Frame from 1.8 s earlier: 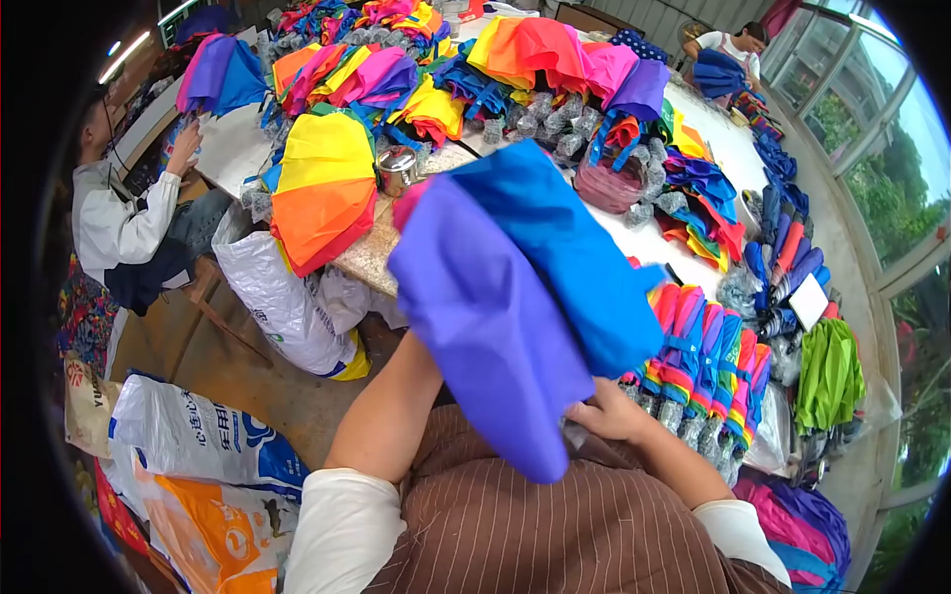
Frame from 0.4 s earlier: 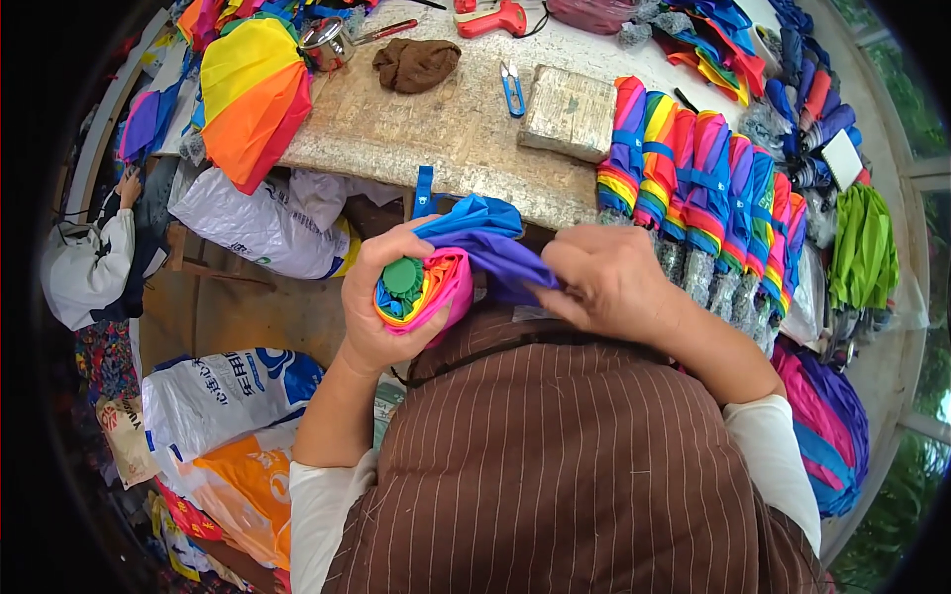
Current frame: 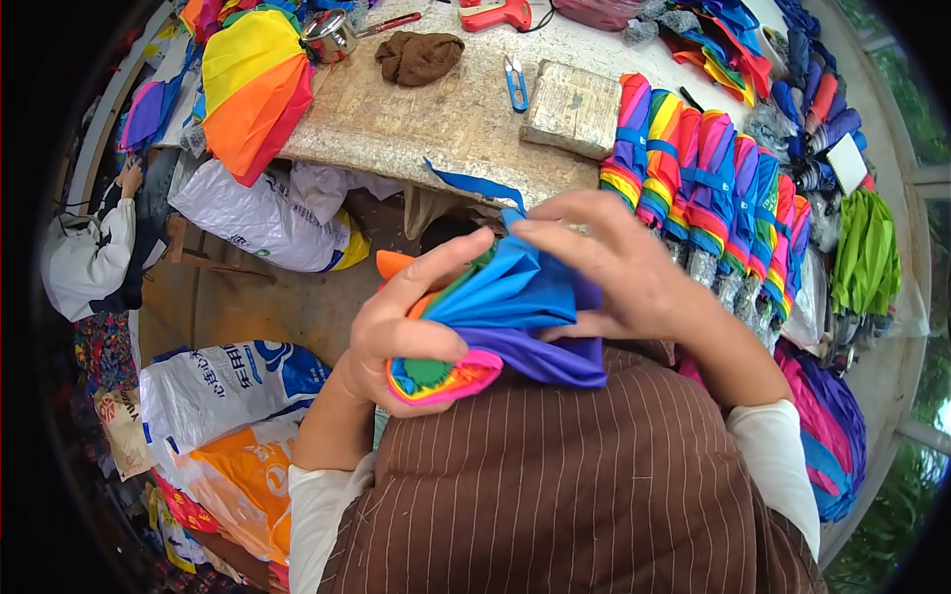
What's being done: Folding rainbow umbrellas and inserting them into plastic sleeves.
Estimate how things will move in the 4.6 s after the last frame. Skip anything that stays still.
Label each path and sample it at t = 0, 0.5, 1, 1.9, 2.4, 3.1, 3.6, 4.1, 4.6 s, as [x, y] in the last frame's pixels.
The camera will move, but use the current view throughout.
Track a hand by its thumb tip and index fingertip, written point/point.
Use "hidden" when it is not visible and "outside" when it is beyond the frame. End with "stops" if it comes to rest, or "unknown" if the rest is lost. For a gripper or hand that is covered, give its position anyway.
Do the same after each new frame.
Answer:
rainbow folding umbrella with blue strap: [483, 319] [524, 328] [544, 329] [543, 333] [552, 273] [587, 162] [487, 139] [514, 212] [624, 54]
left hand: [467, 393]/[462, 354] [504, 415]/[487, 408] [529, 423]/[525, 407] [552, 421]/[545, 414] [506, 333]/[507, 248] [669, 73]/outside [465, 85]/outside [476, 165]/[448, 32] unknown
right hand: [544, 325]/[528, 245] [615, 347]/[625, 295] [608, 341]/[613, 290] [593, 355]/[581, 339] [692, 27]/[676, 3] [591, 287]/[478, 177] [584, 221]/[602, 119] [664, 183]/[656, 145] [645, 141]/[529, 64]

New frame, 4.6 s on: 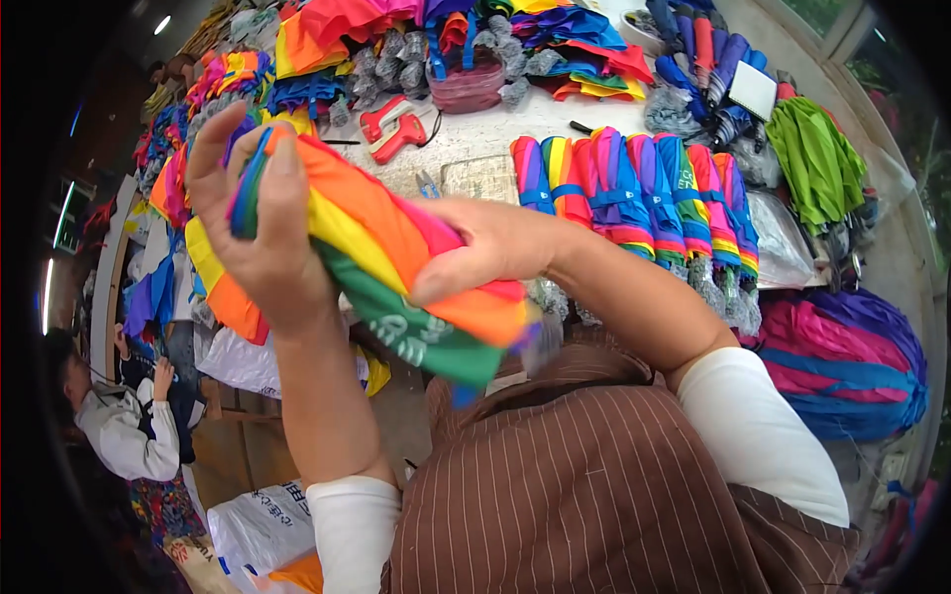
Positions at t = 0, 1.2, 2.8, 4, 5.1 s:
rainbow folding umbrella with blue strap: [394, 260] [449, 262] [408, 307] [376, 277] [436, 287]
left hand: [286, 153]/[227, 111] [331, 266]/[315, 198] [355, 273]/[365, 257] [321, 260]/[297, 213] [297, 264]/[357, 230]
right hand: [413, 308]/[379, 263] [481, 311]/[465, 263] [444, 292]/[423, 269] [423, 349]/[407, 288] [432, 301]/[424, 310]

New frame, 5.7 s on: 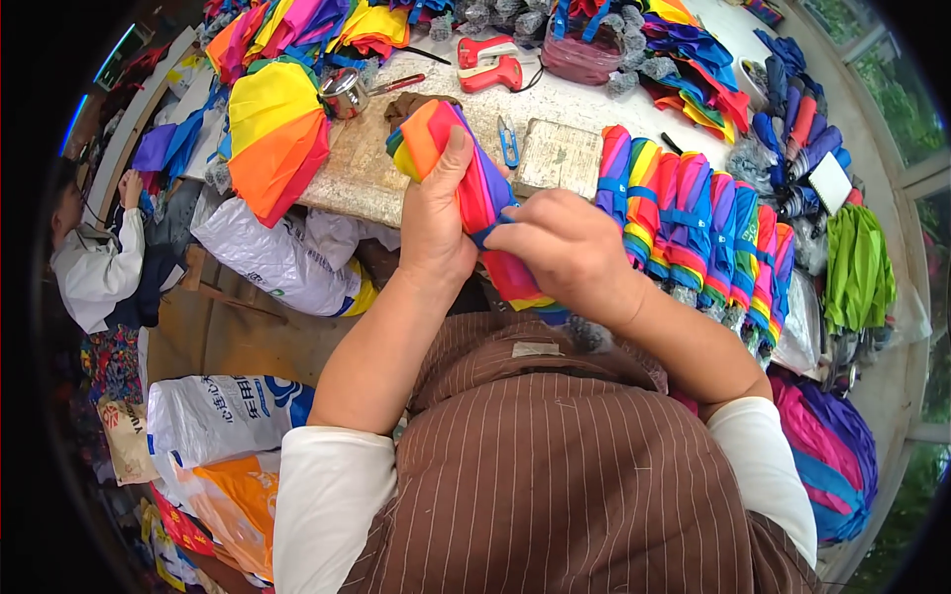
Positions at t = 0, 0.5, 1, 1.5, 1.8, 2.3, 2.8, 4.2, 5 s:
rainbow folding umbrella with blue strap: [475, 208] [541, 194] [668, 185] stops
rainbow folding umbrella with white lettering: [689, 55] [689, 55] [689, 55] [689, 55] [697, 55] [712, 53] [759, 27] [548, 172] [595, 242]
left hand: [451, 137]/[469, 147] [511, 91]/[525, 87] [472, 93]/[469, 99] [449, 151]/[435, 129] [455, 149]/[442, 125] [454, 145]/[441, 122] [412, 136]/[402, 123] [499, 149]/[510, 132] [464, 206]/[427, 152]
right hand: [525, 241]/[496, 217] [553, 259]/[504, 214] [659, 186]/[678, 148] [658, 66]/[656, 72] [658, 52]/[659, 60] [738, 68]/[732, 69] [803, 119]/[777, 104] [552, 250]/[517, 232] [579, 271]/[534, 266]

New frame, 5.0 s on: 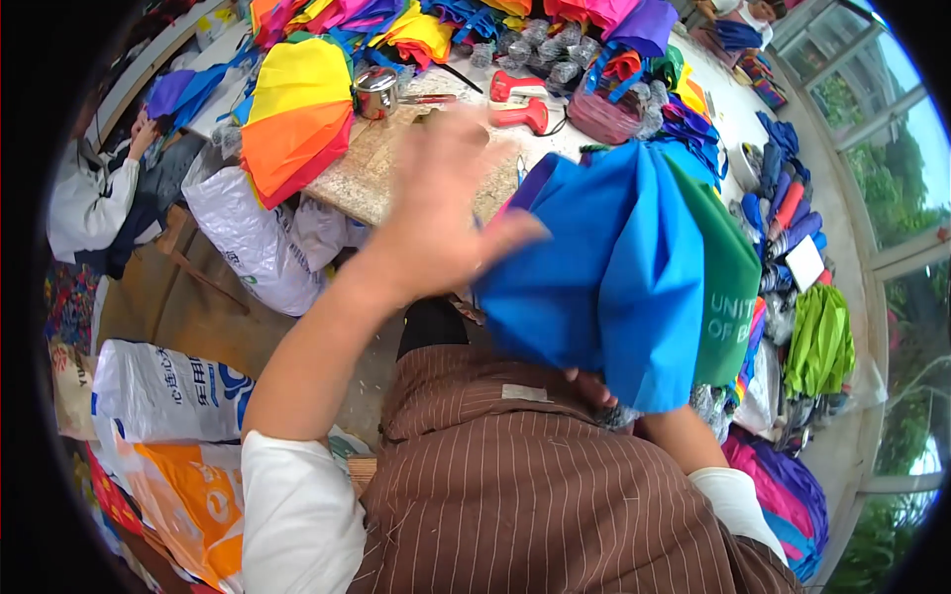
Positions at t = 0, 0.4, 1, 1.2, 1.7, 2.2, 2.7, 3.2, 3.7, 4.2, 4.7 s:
rainbow folding umbrella with white lettering: [624, 275] [628, 294] [601, 275] [588, 268] [562, 270] [550, 256] [567, 256] [600, 243] [600, 256] [700, 224] [684, 196]
left hand: [525, 212]/[501, 149] [417, 190]/[413, 195] [577, 429]/[533, 341] [460, 275]/[461, 264] [506, 325]/[483, 214] [559, 319]/[523, 312] [544, 62]/[623, 76] outside [627, 314]/[643, 287] [480, 17]/[547, 43] [645, 156]/[664, 181]
right hand: [600, 301]/[552, 290] [621, 341]/[588, 314] [610, 316]/[604, 276] [587, 254]/[590, 215] [618, 266]/[636, 224] [611, 265]/[587, 244] [624, 271]/[616, 250] [651, 267]/[652, 242] [635, 218]/[638, 211] [650, 216]/[658, 204] [692, 183]/[696, 179]

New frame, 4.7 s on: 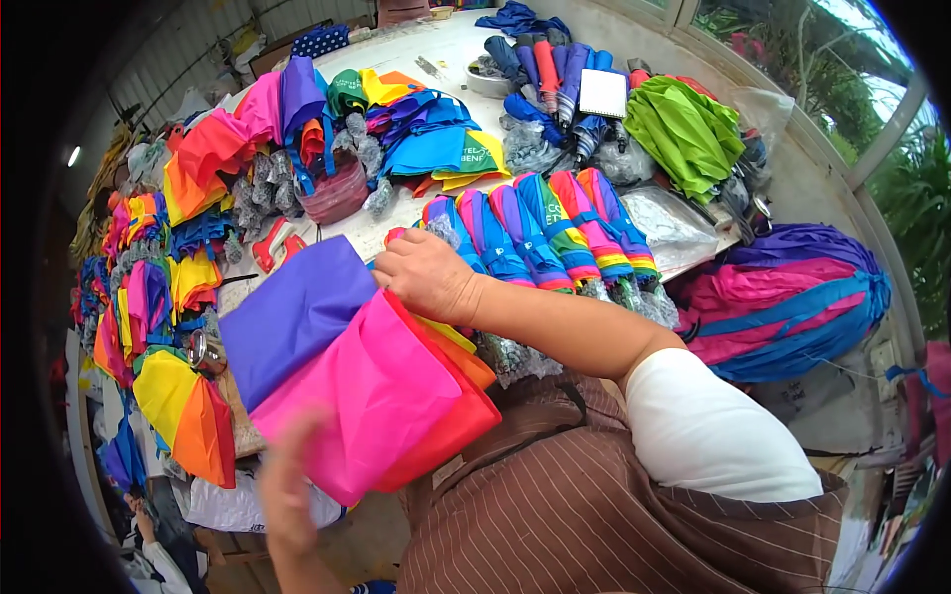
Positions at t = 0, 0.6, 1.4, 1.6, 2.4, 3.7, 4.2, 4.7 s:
rainbow folding umbrella with white lettering: [357, 364] [221, 391] [298, 458] [298, 480] [366, 518] [402, 541] [391, 538] [270, 483]
left hand: [251, 502]/[303, 427] [204, 453]/[215, 418] [198, 529]/[188, 436] [203, 537]/[178, 458] [386, 539]/[357, 519] [422, 581]/[414, 565] [415, 573]/[406, 551] [198, 445]/[176, 425]
right hand: [394, 288]/[394, 280] [319, 407]/[294, 381] [435, 511]/[453, 498] [430, 506]/[439, 491] [414, 510]/[393, 476] [433, 536]/[427, 518] [413, 520]/[403, 522] [316, 528]/[271, 485]

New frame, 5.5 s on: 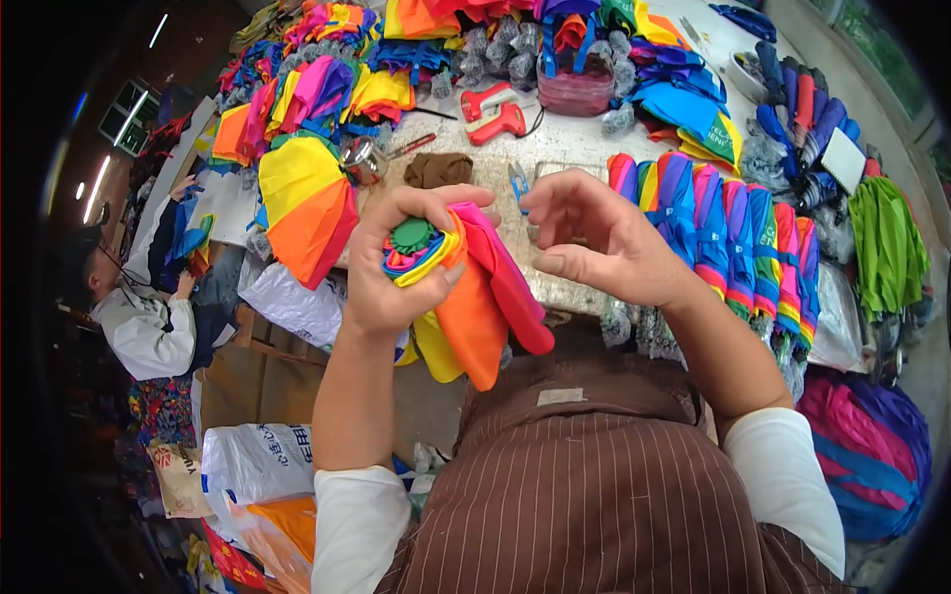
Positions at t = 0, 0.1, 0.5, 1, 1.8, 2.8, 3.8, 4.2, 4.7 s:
rainbow folding umbrella with white lettering: [461, 290] [471, 306] [478, 307] [497, 309] [486, 322] [530, 309] [534, 225] [495, 250] [504, 228]
left hand: [454, 266]/[446, 219] [464, 293]/[462, 247] [457, 309]/[457, 267] [472, 309]/[475, 278] [476, 332]/[480, 305] [470, 234]/[419, 130] [481, 237]/[466, 171] [450, 229]/[433, 180] [495, 231]/[479, 192]
right hand: [538, 266]/[526, 194] [511, 294]/[507, 256] [526, 265]/[533, 247] [515, 294]/[520, 275] [527, 324]/[533, 289] [577, 355]/[486, 328] [547, 278]/[550, 218] [550, 293]/[548, 241] [588, 210]/[574, 242]

